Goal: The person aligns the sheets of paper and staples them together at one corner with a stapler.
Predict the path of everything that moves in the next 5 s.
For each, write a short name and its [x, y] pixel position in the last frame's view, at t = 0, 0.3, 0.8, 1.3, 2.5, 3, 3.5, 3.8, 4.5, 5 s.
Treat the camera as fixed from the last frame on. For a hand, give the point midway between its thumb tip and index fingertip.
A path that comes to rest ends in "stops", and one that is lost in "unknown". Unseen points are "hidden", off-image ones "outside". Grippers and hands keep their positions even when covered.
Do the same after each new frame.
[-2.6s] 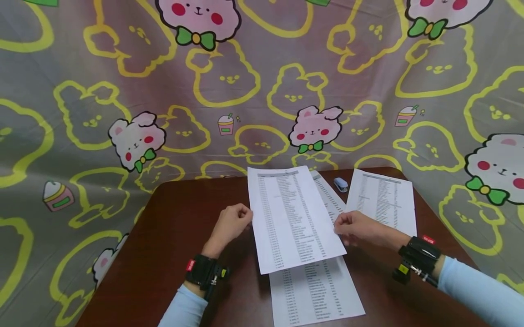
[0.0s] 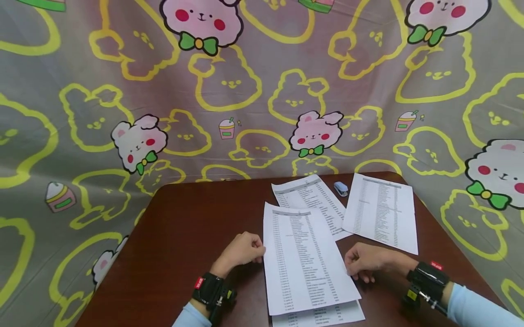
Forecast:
printed paper sheet with dense table: [307, 257] [309, 261] [310, 265] [310, 267] stops
left hand: [252, 248] [253, 251] [254, 254] [254, 258] [257, 261] [256, 261] [257, 260] [256, 250] [254, 232] [257, 227]
right hand: [334, 270] [336, 274] [336, 275] [337, 277] [340, 281] [342, 281] [340, 278] [334, 262] [329, 244] [325, 229]

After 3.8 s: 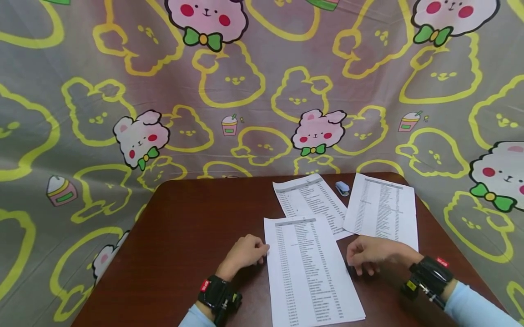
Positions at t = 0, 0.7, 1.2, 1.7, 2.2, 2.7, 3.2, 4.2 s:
left hand: [256, 248] [255, 230] [258, 225] [259, 215] [260, 205] [262, 200] [260, 196] [257, 195]
right hand: [335, 262] [330, 243] [326, 228] [320, 218] [318, 211] [316, 206] [316, 197] [319, 196]

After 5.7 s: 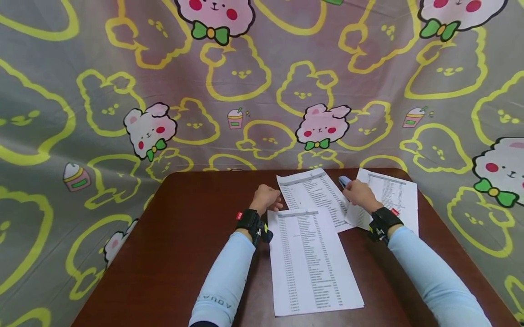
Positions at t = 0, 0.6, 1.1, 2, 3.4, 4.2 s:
printed paper sheet with wide gray header: [314, 195] [314, 195] [314, 195] [314, 195] [316, 195] [318, 183]
left hand: [267, 193] [269, 193] [270, 195] [271, 198] [275, 201] [276, 181]

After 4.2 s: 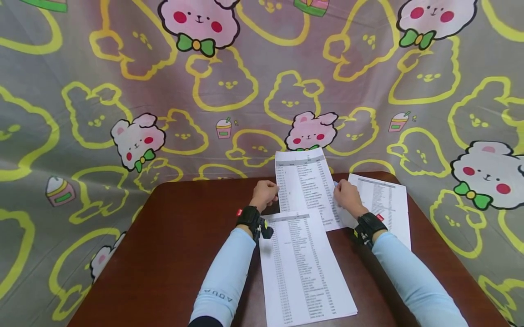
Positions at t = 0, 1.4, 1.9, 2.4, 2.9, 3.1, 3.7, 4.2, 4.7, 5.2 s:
printed paper sheet with wide gray header: [307, 189] [300, 160] [296, 154] [290, 150] [286, 153] [287, 155] [288, 164] [288, 169] [290, 176] [293, 190]
left hand: [266, 188] [258, 163] [250, 157] [241, 155] [237, 156] [236, 158] [237, 163] [236, 167] [237, 175] [239, 184]
right hand: [324, 189] [318, 170] [316, 164] [316, 160] [313, 160] [313, 161] [313, 165] [313, 170] [314, 176] [314, 186]

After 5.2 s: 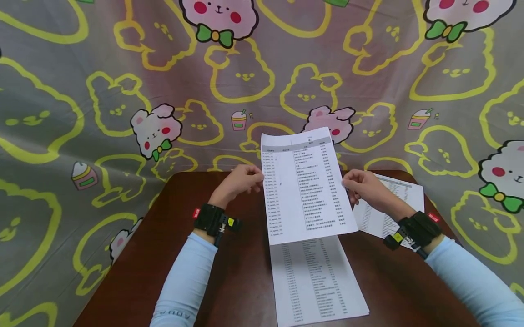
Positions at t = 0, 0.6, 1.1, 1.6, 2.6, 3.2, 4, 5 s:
printed paper sheet with wide gray header: [306, 185] [308, 201] [309, 211] [310, 220] [309, 239] [311, 247] [313, 257] [313, 263]
left hand: [253, 177] [254, 191] [256, 199] [257, 208] [256, 225] [257, 231] [259, 240] [258, 248]
right hand: [328, 182] [329, 196] [329, 205] [328, 213] [326, 229] [327, 240] [329, 244] [330, 250]

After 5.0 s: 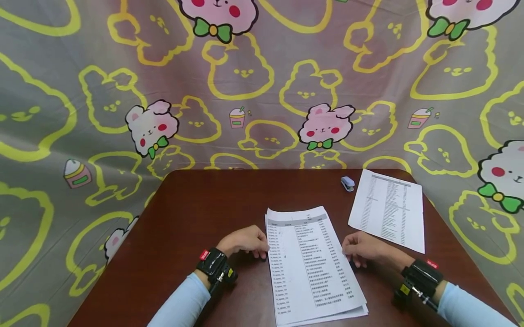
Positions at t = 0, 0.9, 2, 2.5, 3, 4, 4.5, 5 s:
left hand: [256, 247] [257, 250] [255, 244] [258, 226] [266, 201] [276, 196] [280, 194] [289, 192]
right hand: [329, 250] [330, 254] [331, 252] [338, 232] [347, 213] [360, 201] [371, 198] [377, 197]

